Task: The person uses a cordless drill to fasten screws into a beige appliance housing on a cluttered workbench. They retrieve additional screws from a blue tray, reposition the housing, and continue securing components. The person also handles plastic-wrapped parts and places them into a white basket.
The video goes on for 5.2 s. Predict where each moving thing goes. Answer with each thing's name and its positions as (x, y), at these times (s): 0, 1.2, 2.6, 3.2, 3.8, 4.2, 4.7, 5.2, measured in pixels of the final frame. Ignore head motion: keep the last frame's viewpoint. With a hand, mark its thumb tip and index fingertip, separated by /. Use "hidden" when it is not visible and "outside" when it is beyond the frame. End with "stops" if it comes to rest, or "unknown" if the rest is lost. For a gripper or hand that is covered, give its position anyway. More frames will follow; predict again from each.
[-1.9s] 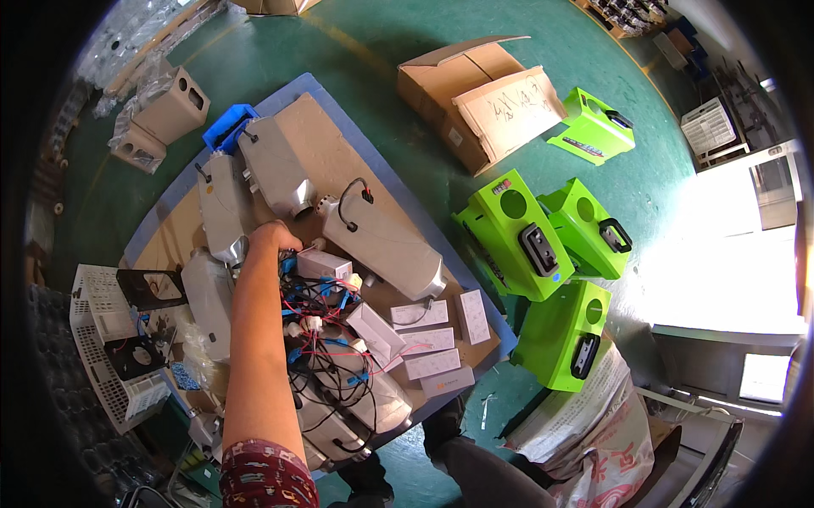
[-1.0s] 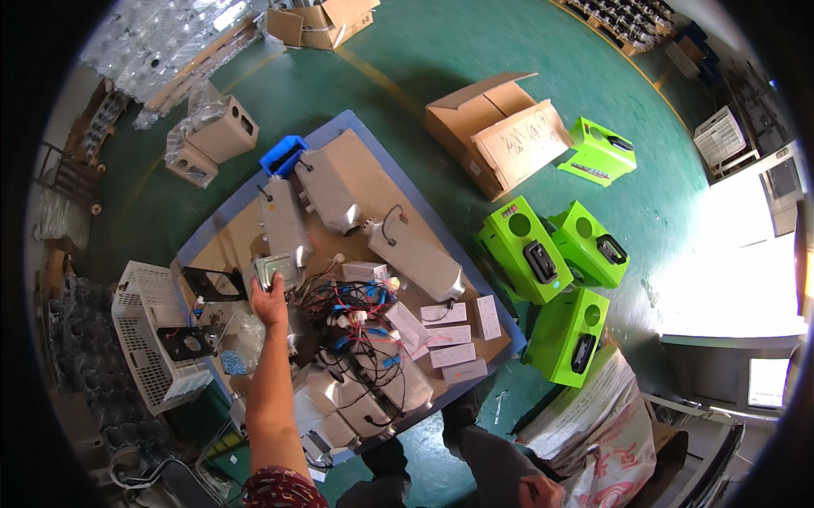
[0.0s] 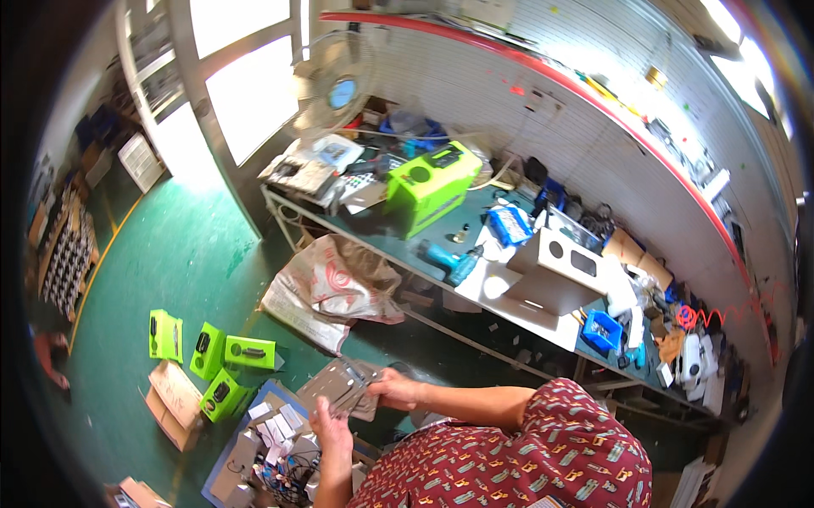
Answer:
teal cordless drill: (458, 265) (458, 265) (458, 265) (458, 265) (518, 251) (574, 276) (570, 275) (579, 269)
shiny metal mounting plate: (357, 387) (579, 281) (585, 270) stops
stack of shiny metal plates: (331, 387) (468, 212) (477, 210) stops
left hand: (319, 398)/(322, 400) (467, 211)/(471, 201) (450, 280)/(456, 262) (434, 280)/(451, 266) (516, 272)/(510, 267) (572, 300)/(566, 292) (567, 300)/(560, 291) (571, 292)/(572, 281)
right hand: (363, 391)/(355, 379) (595, 286)/(588, 285) (522, 236)/(521, 239) (519, 220)/(520, 220) (605, 278)/(601, 276) (601, 290)/(594, 286) (601, 287)/(592, 283) (600, 293)/(593, 290)

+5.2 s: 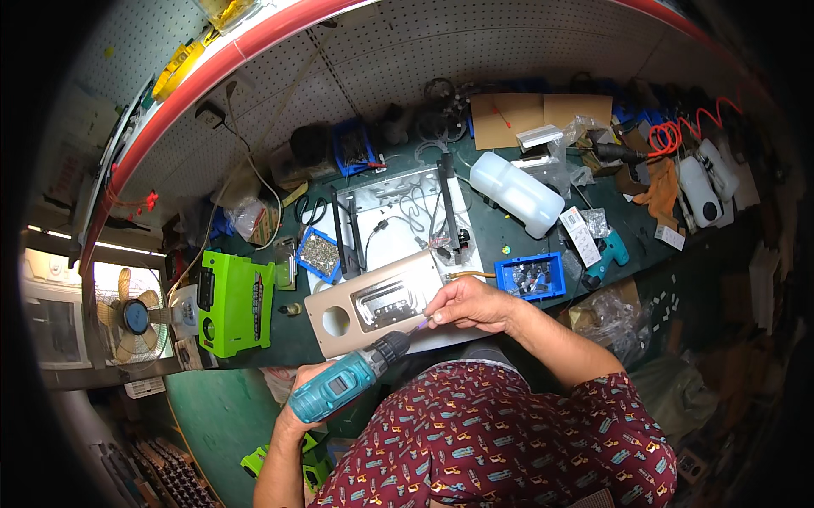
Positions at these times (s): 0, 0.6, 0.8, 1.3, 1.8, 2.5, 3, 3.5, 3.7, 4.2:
teal cordless drill: (341, 381) (328, 318) (335, 313) (346, 292) (359, 280) (356, 282) (357, 281) (356, 281) stops
left hand: (361, 396)/(358, 377) (345, 348)/(339, 329) (350, 340)/(345, 317) (341, 326)/(334, 307) (340, 308)/(334, 293) (343, 313)/(335, 296) (343, 312)/(335, 296) (346, 311)/(338, 296) (348, 312)/(343, 293) (343, 317)/(338, 296)
right hand: (438, 317)/(429, 312) (422, 280)/(407, 274) (423, 281)/(404, 275) (417, 279)/(408, 270) (506, 278)/(506, 277) (511, 286)/(509, 286) (513, 286)/(513, 285) (494, 282)/(496, 281) (442, 282)/(441, 281) (409, 275)/(391, 275)

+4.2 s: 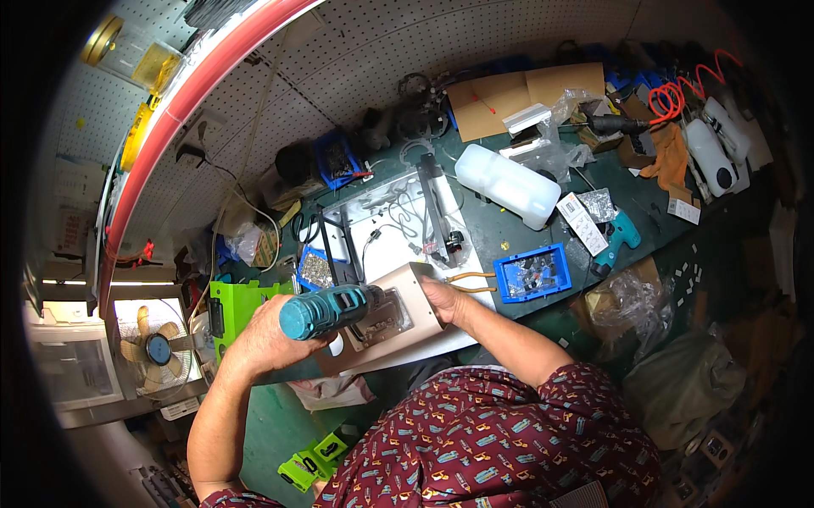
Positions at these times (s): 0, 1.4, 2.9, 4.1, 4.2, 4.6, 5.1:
teal cordless drill: (328, 309) (328, 309) (324, 323) (312, 417) (311, 416) (315, 420) (300, 408)
left hand: (327, 342)/(322, 322) (330, 341)/(323, 325) (326, 354)/(327, 335) (333, 430)/(326, 414) (333, 430)/(327, 414) (334, 433)/(326, 419) (319, 424)/(312, 410)
right hand: (401, 287)/(385, 287) (399, 289)/(385, 288) (407, 285)/(398, 287) (374, 342)/(367, 347) (371, 343)/(364, 350) (372, 350)/(365, 355) (364, 349)/(350, 338)

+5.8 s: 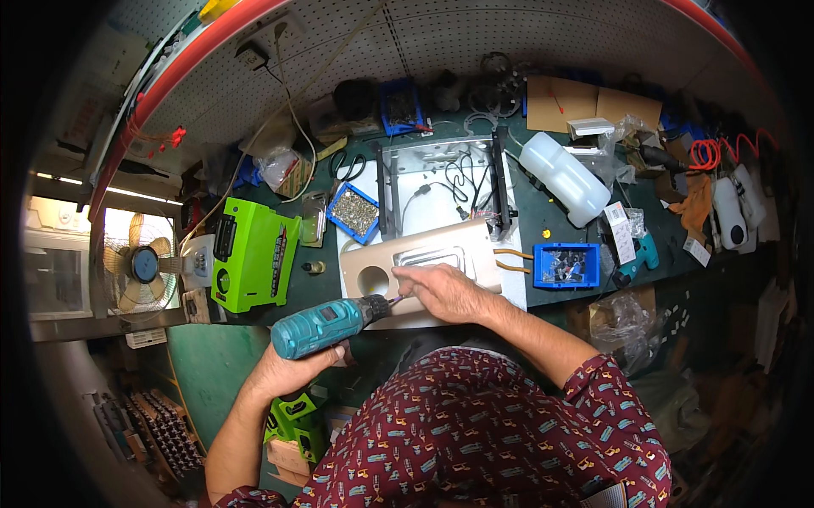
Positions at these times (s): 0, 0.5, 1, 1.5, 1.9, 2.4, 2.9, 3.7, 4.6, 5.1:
teal cordless drill: (326, 325) (344, 314) (330, 303) (336, 304) (338, 310) (336, 307) (354, 317) (343, 324) (350, 324) (350, 331)
left hand: (342, 353)/(343, 331) (342, 348)/(343, 322) (342, 338)/(352, 304) (350, 342)/(361, 308) (353, 341)/(353, 314) (355, 341)/(363, 307) (343, 347)/(340, 325) (350, 354)/(348, 337) (359, 357)/(348, 340) (360, 360)/(346, 344)
right hand: (422, 287)/(397, 268) (421, 284)/(398, 262) (420, 283)/(395, 264) (421, 285)/(396, 265) (419, 284)/(394, 263) (418, 284)/(393, 264) (420, 278)/(401, 261) (541, 265)/(541, 267) (474, 262)/(468, 263) (410, 258)/(390, 270)

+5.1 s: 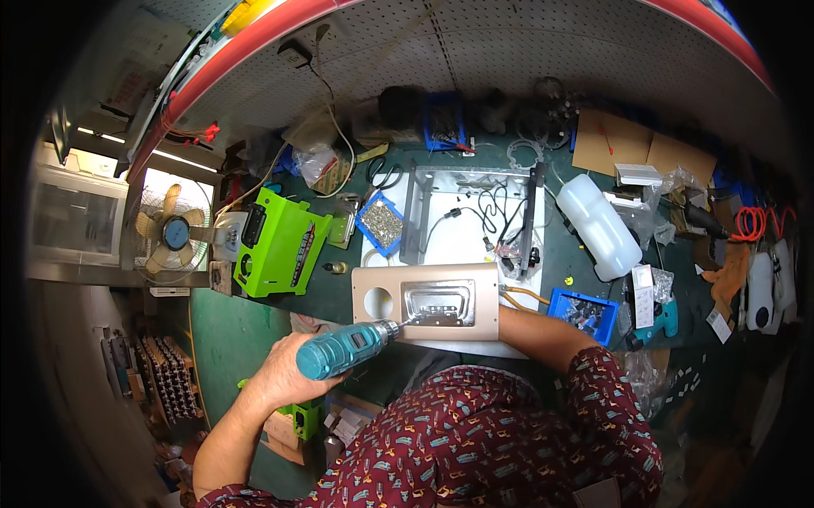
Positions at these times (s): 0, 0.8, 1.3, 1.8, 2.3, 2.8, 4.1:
teal cordless drill: (345, 348) (345, 348) (345, 348) (345, 347) (346, 347) (347, 348) (324, 346)

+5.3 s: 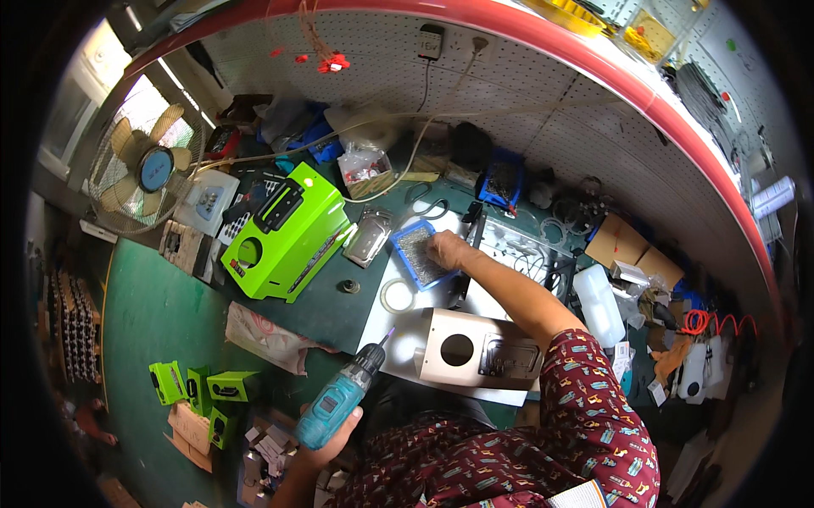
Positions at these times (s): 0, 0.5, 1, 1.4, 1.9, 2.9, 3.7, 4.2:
teal cordless drill: (337, 400) (376, 372) (430, 393) (448, 401) (459, 403) (482, 396) (507, 386) (502, 386)
left hand: (359, 413)/(349, 409) (393, 396)/(393, 381) (444, 418)/(439, 409) (460, 428)/(455, 417) (468, 429)/(471, 414) (483, 417)/(487, 409) (497, 406)/(502, 381) (492, 410)/(495, 384)
right hand: (431, 253)/(430, 256) (506, 340)/(494, 335) (533, 390)/(524, 379) (539, 395)/(529, 385) (533, 395)/(524, 387) (532, 377)/(529, 359) (536, 373)/(537, 362) (548, 364)/(547, 366)

